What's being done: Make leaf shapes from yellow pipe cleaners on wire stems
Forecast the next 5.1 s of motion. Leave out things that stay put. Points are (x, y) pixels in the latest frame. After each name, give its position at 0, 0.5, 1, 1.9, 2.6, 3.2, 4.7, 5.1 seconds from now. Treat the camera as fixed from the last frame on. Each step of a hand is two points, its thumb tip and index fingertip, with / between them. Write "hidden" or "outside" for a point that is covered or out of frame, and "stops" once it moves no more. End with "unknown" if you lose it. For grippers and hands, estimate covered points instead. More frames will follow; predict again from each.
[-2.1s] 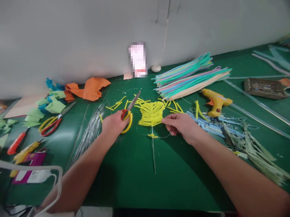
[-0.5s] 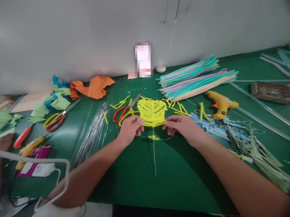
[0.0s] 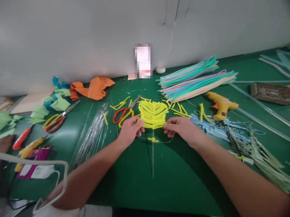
yellow pipe cleaner leaf on wire stem: (153, 116) (155, 119) (158, 122) (162, 132) (162, 123) (157, 126) (159, 126) (160, 127)
left hand: (145, 120)/(142, 125) (147, 122)/(144, 128) (148, 125)/(142, 133) (162, 130)/(162, 132) (146, 117)/(146, 118) (144, 115)/(143, 118) (143, 117)/(143, 120) (145, 120)/(143, 117)
right hand: (161, 127)/(165, 130) (160, 122)/(165, 128) (162, 119)/(166, 125) (158, 127)/(151, 123) (171, 111)/(170, 113) (168, 113)/(164, 115) stops

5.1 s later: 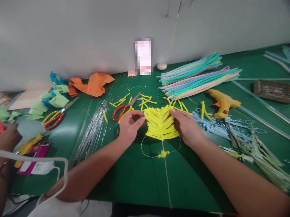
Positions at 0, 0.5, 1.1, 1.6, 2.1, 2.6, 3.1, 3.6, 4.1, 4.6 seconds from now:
yellow pipe cleaner leaf on wire stem: (160, 125) (160, 126) (159, 123) (161, 134) (163, 143) (155, 127) (152, 125) (152, 125) (155, 126) (152, 132)
left hand: (145, 117)/(143, 114) (144, 118)/(146, 113) (148, 120)/(145, 122) (153, 126)/(149, 127) (158, 133)/(154, 132) (145, 115)/(142, 117) (141, 112)/(141, 114) (142, 112)/(141, 115) (147, 119)/(148, 110) (148, 119)/(150, 116)
right hand: (170, 109)/(166, 114) (169, 110)/(165, 115) (170, 110)/(167, 113) (172, 107)/(164, 111) (158, 124)/(157, 125) (172, 110)/(167, 107) (170, 115)/(167, 106) (171, 113)/(169, 107) (170, 114)/(165, 108) (165, 117)/(163, 116)

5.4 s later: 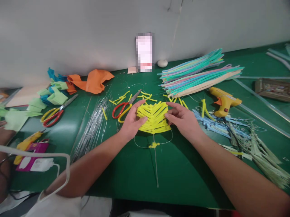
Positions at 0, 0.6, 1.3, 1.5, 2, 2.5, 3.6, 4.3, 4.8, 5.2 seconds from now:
yellow pipe cleaner leaf on wire stem: (153, 119) (158, 123) stops
left hand: (149, 118)/(145, 102) (148, 120)/(150, 110) (157, 90)/(159, 89) (163, 79)/(167, 76) (162, 77)/(167, 77) (162, 78)/(166, 78) (166, 78)/(166, 78) (164, 78)/(165, 78) (163, 78)/(163, 78) (163, 75)/(161, 75)
right hand: (165, 115)/(164, 105) (167, 115)/(165, 110) (165, 119)/(161, 116) stops

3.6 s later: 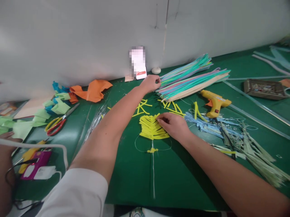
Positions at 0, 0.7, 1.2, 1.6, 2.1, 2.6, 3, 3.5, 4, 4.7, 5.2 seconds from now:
long yellow pipe cleaner: hidden hidden hidden hidden hidden (157, 82) (157, 82) (157, 84) (153, 83) (91, 70) (148, 113)
left hand: (160, 84)/(160, 84) (158, 84)/(159, 84) (157, 85)/(158, 84) (157, 81)/(155, 82) (154, 85)/(156, 85) (150, 83)/(150, 84) (149, 81)/(148, 83) (150, 85)/(150, 87) (151, 85)/(151, 86) (77, 85)/(76, 87) (113, 109)/(113, 108)
right hand: (160, 120)/(157, 120) (160, 120)/(157, 120) (160, 120)/(157, 119) (160, 120)/(157, 120) (160, 120)/(157, 119) (160, 120)/(157, 119) (160, 120)/(157, 119) (161, 117)/(157, 113) (158, 87)/(157, 83) (159, 84)/(159, 81) (171, 98)/(161, 106)

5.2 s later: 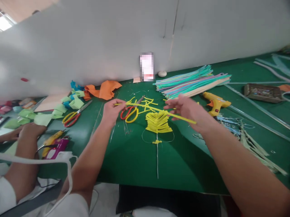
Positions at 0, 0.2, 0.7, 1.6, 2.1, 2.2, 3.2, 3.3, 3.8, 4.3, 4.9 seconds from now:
yellow pipe cleaner leaf on wire stem: (158, 123) (158, 123) (158, 123) (158, 123) (158, 123) (158, 123) (156, 125) (156, 125) (155, 120) (162, 110) (164, 106)
long yellow pipe cleaner: (155, 109) (151, 106) (151, 95) (128, 119) (127, 119) (125, 121) (128, 112) (128, 112) (130, 111) (122, 112) (130, 114)
left hand: (126, 104)/(125, 104) (123, 102)/(124, 103) (137, 110)/(136, 105) (147, 115)/(148, 115) (147, 115)/(146, 114) (149, 116)/(147, 116) (139, 112)/(145, 114) (139, 112)/(145, 114) (135, 109)/(141, 112) (131, 111)/(137, 115) (140, 111)/(143, 112)
right hand: (176, 95)/(166, 103) (163, 116)/(162, 118) (171, 107)/(166, 108) (160, 119)/(160, 121) (159, 122)/(158, 123) (160, 121)/(159, 122) (164, 121)/(168, 122) (161, 123)/(169, 124) (161, 120)/(163, 116) (169, 110)/(171, 107) (168, 110)/(172, 110)

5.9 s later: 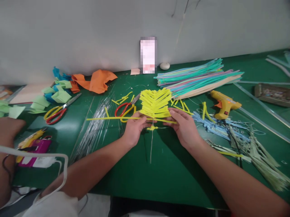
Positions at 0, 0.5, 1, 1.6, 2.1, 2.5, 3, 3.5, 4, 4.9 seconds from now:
yellow pipe cleaner leaf on wire stem: (155, 105) (151, 104) (155, 109) (156, 112) (158, 113) (156, 114) (157, 112) (160, 113) stops
long yellow pipe cleaner: (133, 118) (132, 117) (136, 118) (150, 125) (160, 124) (159, 121) (158, 123) (160, 117) (168, 114) (165, 117)
left hand: (148, 117)/(149, 114) (148, 116)/(146, 111) (153, 122)/(146, 108) (152, 124)/(153, 121) (147, 123)/(155, 117) (153, 123)/(160, 117) (160, 120)/(162, 120) (160, 124)/(165, 116) (167, 118)/(169, 116) (166, 119)/(170, 117)
right hand: (169, 111)/(168, 110) (167, 119)/(166, 119) (170, 120)/(168, 119) (176, 119)/(175, 117) (177, 118)/(176, 115) (167, 123)/(163, 120) (159, 126)/(154, 126) (163, 122)/(162, 125) (166, 121)/(162, 123) (166, 121)/(162, 123)

